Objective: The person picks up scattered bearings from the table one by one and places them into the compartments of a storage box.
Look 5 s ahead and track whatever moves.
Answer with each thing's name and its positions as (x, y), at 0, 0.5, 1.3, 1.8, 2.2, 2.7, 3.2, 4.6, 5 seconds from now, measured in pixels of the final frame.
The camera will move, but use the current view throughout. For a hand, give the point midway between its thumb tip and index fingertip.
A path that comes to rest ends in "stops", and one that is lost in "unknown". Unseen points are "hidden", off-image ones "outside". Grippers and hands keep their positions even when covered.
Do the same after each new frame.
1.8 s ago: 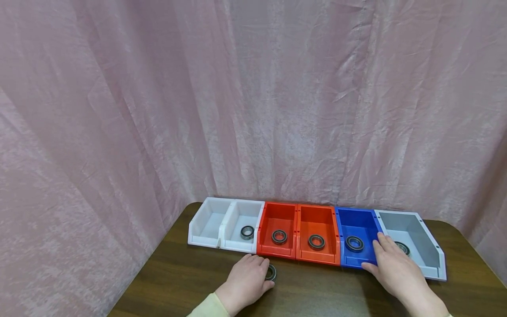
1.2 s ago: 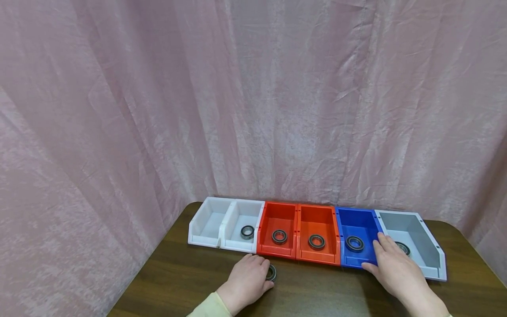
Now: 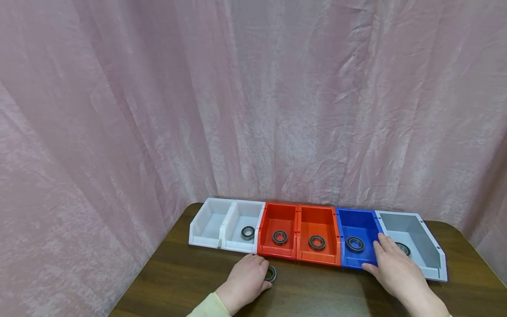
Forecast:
metal ball bearing with black seal: (269, 274) (269, 275) (266, 265) (261, 259) (258, 255) (252, 247) (244, 238) (229, 220) (226, 217)
left hand: (265, 278) (266, 279) (264, 266) (260, 259) (257, 255) (250, 246) (242, 238) (227, 221) (223, 218)

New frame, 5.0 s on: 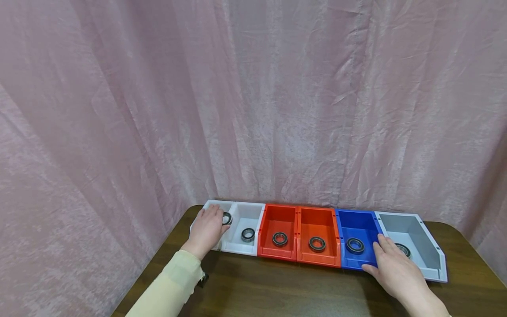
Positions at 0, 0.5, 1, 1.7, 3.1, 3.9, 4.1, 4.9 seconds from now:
metal ball bearing with black seal: (226, 218) (221, 219) (216, 218) (215, 223) (217, 229) stops
left hand: (223, 219) (219, 220) (213, 221) (213, 226) (214, 232) stops

